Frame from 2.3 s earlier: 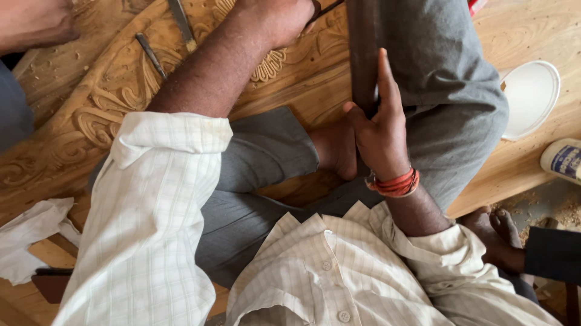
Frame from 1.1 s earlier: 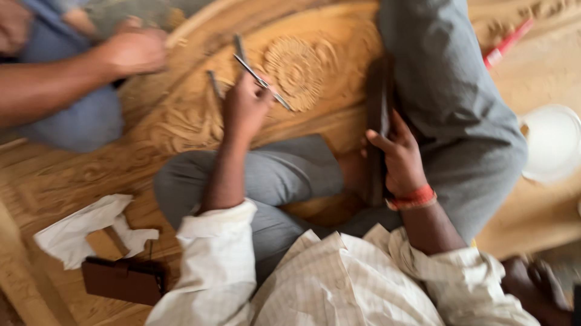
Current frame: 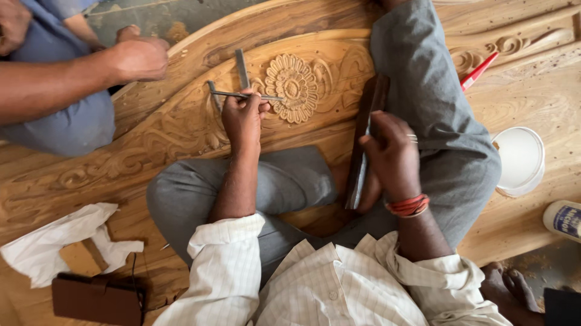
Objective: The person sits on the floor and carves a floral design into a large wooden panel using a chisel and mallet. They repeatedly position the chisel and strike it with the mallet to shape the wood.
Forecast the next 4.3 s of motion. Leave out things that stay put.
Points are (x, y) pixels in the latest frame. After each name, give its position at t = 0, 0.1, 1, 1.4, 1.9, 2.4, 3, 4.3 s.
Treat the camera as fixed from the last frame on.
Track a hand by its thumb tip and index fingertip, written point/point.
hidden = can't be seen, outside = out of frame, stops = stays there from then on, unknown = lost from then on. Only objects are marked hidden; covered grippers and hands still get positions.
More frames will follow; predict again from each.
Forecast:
thin metal carving chisel: (247, 95) (248, 90) (250, 81) (250, 82) (242, 69) (283, 76) (270, 74) (273, 65)
dark wooden bar mallet: (365, 140) (365, 138) (367, 130) stops
left hand: (255, 94)/(253, 90) (257, 89)/(254, 85) (259, 79)/(256, 77) (258, 83)/(256, 80) (254, 73)/(249, 67) (283, 77)/(277, 68) (259, 68)/(256, 70) (257, 61)/(259, 65)
right hand: (359, 146)/(370, 120) (365, 141)/(386, 111) (350, 137)/(384, 99) (351, 137)/(384, 99) (354, 134)/(388, 97) (363, 126)/(360, 116) stops

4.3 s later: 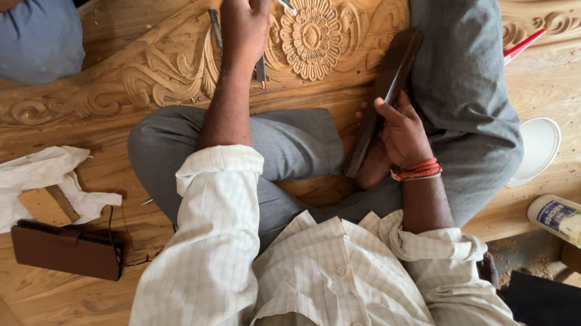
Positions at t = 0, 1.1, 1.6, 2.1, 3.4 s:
thin metal carving chisel: (282, 4) (297, 17) (307, 14) (319, 12) hidden
dark wooden bar mallet: (383, 101) (384, 88) (377, 75) (377, 73) (373, 55)
left hand: outside/(265, 0) (298, 7)/(292, 10) unknown
right hand: (377, 102)/(378, 88) (376, 94)/(377, 76) (361, 93)/(386, 60) (360, 93)/(387, 60) (344, 90)/(392, 50)

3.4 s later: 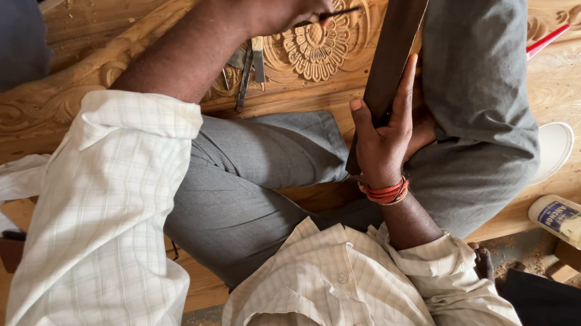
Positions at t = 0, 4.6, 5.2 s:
dark wooden bar mallet: (389, 68) (403, 60) (407, 61)
right hand: (354, 102)/(410, 63) (386, 79)/(406, 35) (390, 84)/(413, 44)

